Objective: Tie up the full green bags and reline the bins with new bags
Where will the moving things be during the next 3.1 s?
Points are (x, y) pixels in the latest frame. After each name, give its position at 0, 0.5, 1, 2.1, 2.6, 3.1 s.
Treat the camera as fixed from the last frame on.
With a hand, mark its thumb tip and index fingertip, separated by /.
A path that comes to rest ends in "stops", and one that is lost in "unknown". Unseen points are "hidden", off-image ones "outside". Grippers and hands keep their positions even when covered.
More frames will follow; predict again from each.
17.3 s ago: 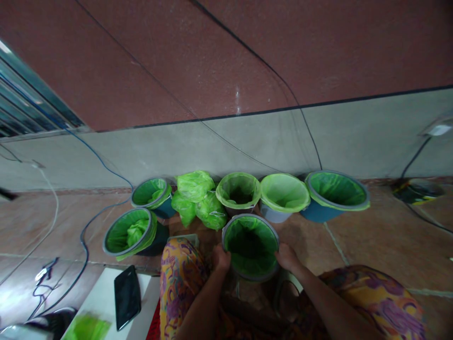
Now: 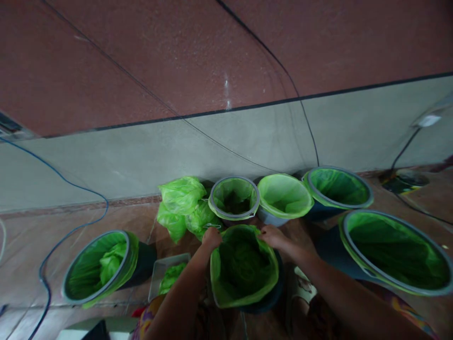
left hand: (220, 237)/(221, 239) (206, 233)/(205, 232) (215, 239)/(217, 246) unknown
right hand: (260, 238)/(261, 241) (278, 227)/(277, 226) (277, 270)/(279, 263) (249, 237)/(248, 237) (257, 238)/(257, 232) (270, 239)/(270, 243)

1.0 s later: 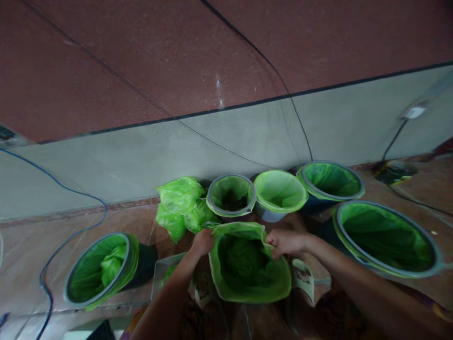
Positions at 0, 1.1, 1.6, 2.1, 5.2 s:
green drawstring bin bag: (248, 262) (248, 264) (241, 253) (241, 258) (250, 258)
right hand: (274, 261)/(275, 255) (247, 232)/(246, 232) (254, 233)/(254, 227) (266, 233)/(266, 237) (272, 243)/(270, 235)

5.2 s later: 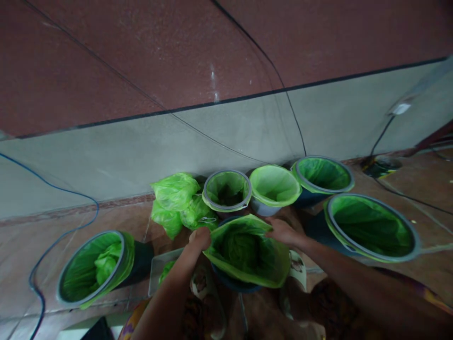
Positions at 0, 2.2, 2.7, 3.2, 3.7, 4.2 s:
green drawstring bin bag: (246, 251) (242, 247) (240, 248) (243, 243) (241, 243) (239, 243)
left hand: (207, 239)/(208, 238) (210, 252)/(208, 242) unknown
right hand: (267, 235)/(265, 228) (262, 231)/(263, 226) (280, 225)/(281, 231) (268, 215)/(268, 219) (247, 211)/(243, 211) (234, 208)/(234, 211)

